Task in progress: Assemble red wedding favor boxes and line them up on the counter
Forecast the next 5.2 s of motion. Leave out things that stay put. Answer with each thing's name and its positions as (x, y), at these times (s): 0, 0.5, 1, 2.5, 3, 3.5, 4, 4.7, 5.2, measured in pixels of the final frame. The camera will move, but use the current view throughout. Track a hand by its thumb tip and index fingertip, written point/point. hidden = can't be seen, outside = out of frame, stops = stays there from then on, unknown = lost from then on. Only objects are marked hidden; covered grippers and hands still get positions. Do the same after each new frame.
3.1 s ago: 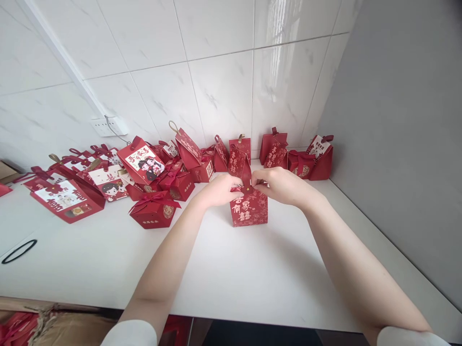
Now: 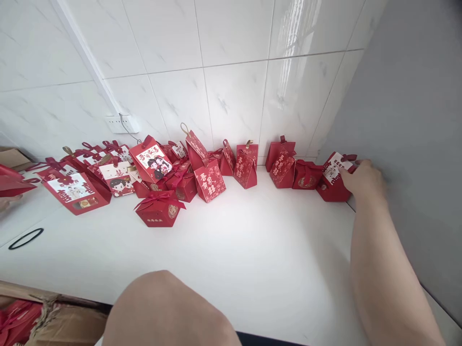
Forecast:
red favor box with white card and window: (336, 178) (343, 190) hidden (246, 209) (249, 212) stops
right hand: (341, 171)/(356, 164) (359, 180)/(362, 178) unknown

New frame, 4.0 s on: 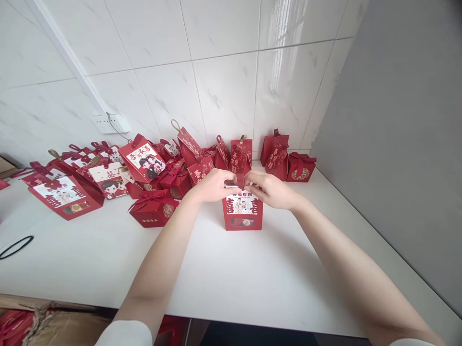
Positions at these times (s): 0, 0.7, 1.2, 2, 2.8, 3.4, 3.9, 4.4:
red favor box with white card and window: (243, 209) (243, 207) (243, 207) (243, 208) (250, 191) (249, 184) (249, 177) (248, 177)
left hand: (243, 190)/(240, 190) (240, 189)/(238, 187) (243, 192)/(240, 189) (245, 191)/(244, 193) (245, 176)/(244, 173) (240, 186)/(241, 181) (238, 187)/(238, 189) (240, 191)/(242, 189)
right hand: (249, 186)/(248, 191) (255, 186)/(247, 187) (255, 187)/(250, 190) (251, 188)/(249, 189) (255, 176)/(255, 175) (257, 185)/(252, 178) (260, 184)/(260, 181) (259, 189)/(252, 185)

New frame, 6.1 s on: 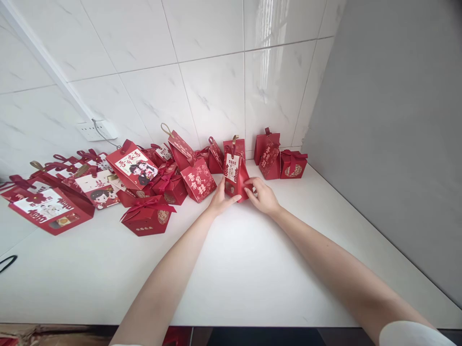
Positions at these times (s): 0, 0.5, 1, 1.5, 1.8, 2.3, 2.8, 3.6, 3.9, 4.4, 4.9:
red favor box with white card and window: (235, 176) (238, 181) (241, 180) (238, 183) (244, 184) (243, 188) (243, 187) (241, 184) (240, 181) (240, 181) (241, 185)
right hand: (247, 188)/(245, 182) (246, 188)/(250, 173) (243, 195)/(250, 173) (248, 189)/(253, 193) (255, 189)/(263, 195) (254, 201)/(257, 199) (257, 196)/(252, 194) (259, 188)/(256, 196) (258, 189)/(256, 195) (260, 189)/(256, 193) (259, 193)/(259, 194)

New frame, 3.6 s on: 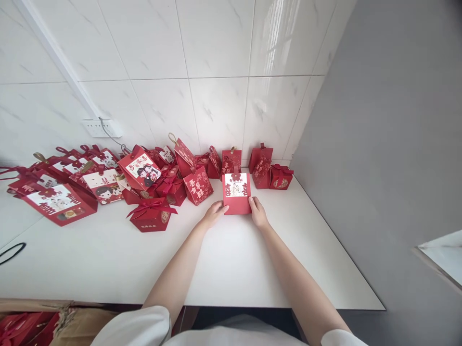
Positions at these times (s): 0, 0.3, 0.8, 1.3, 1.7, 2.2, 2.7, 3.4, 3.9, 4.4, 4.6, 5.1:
left hand: (229, 206)/(232, 203) (226, 201)/(230, 200) (227, 202)/(228, 205) (228, 206)/(227, 204) (224, 204)/(224, 205) (225, 206)/(224, 202) (223, 208)/(219, 197) (234, 194)/(234, 180) (247, 219)/(230, 192) (225, 197)/(231, 190) (222, 197)/(233, 193) (221, 197)/(236, 197)
right hand: (251, 198)/(248, 203) (251, 199)/(248, 203) (252, 199)/(248, 201) (251, 202)/(250, 203) (247, 206)/(247, 208) (247, 205)/(246, 207) (244, 207)/(248, 198) (241, 195)/(241, 181) (247, 204)/(246, 194) (240, 210)/(240, 196) (240, 210)/(240, 197) (236, 212)/(241, 196)

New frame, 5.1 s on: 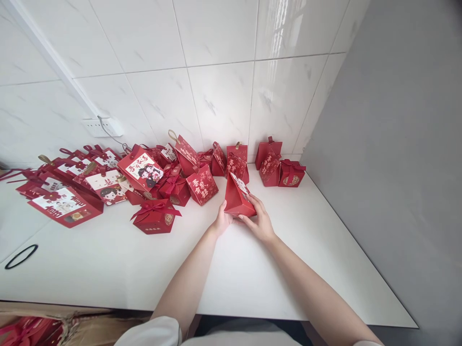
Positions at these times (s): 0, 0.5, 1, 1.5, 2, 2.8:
red favor box with white card and window: (238, 196) (242, 198) (245, 203) (243, 187) (233, 191) (230, 216)
left hand: (226, 198)/(242, 197) (227, 198)/(247, 199) (231, 205)/(254, 208) (224, 197)/(247, 198) (218, 193)/(234, 189) (208, 193)/(215, 194)
right hand: (242, 215)/(247, 197) (249, 210)/(254, 194) (255, 207)/(260, 194) (251, 212)/(256, 198) (249, 218)/(255, 200) (248, 215)/(245, 213)

